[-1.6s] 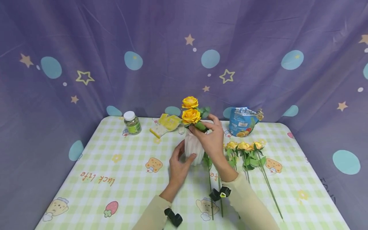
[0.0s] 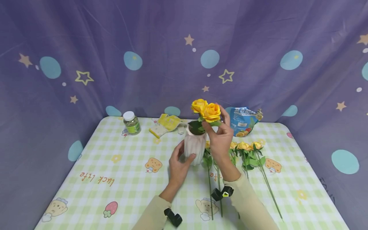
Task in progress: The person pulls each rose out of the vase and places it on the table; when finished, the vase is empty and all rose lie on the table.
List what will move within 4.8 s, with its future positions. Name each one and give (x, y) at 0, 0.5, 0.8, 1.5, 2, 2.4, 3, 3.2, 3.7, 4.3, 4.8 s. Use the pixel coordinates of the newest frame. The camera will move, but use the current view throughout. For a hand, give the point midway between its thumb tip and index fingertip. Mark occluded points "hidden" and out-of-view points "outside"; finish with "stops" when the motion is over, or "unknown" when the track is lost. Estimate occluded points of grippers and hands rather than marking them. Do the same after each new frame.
yellow rose with green stem: (210, 116) (225, 116) (236, 114) (249, 112) (256, 112) (263, 112) (275, 120) (270, 125) (261, 137) (271, 151) (277, 156)
right hand: (200, 124) (215, 117) (225, 116) (244, 107) (255, 104) (267, 102) (279, 108) (272, 111) (256, 125) (265, 138) (269, 147)

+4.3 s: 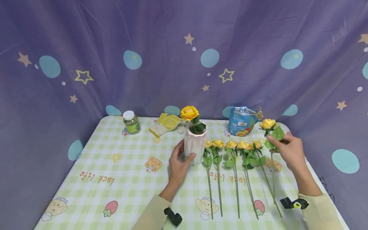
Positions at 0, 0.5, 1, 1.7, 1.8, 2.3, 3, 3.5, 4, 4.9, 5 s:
yellow rose with green stem: (271, 151) (277, 156) (276, 163) (276, 167) stops
right hand: (265, 137) (269, 146) (268, 154) (268, 159) (268, 158) (269, 150) (270, 141) (257, 137) (239, 137) (201, 135) (199, 133)

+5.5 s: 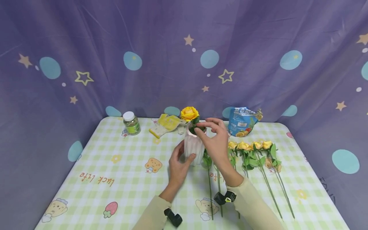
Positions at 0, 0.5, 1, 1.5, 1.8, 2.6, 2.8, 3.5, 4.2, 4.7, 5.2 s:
yellow rose with green stem: (191, 118) (192, 118) (196, 116) (208, 111) (214, 109) (232, 106) (239, 103) (258, 105) (262, 112) (269, 128) (284, 146)
right hand: (192, 126) (188, 125) (192, 122) (202, 114) (208, 111) (229, 102) (239, 100) (264, 97) (270, 103) (271, 116) (285, 132)

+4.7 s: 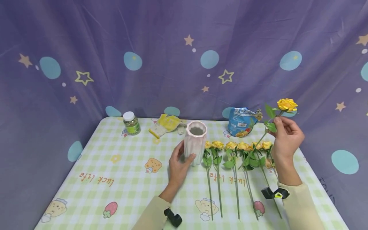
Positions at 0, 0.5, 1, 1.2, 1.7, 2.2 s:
yellow rose with green stem: (269, 128) (284, 146) (297, 157) (294, 162) (290, 165) (285, 168)
right hand: (271, 116) (285, 132) (289, 144) (283, 150) (284, 154) (282, 159)

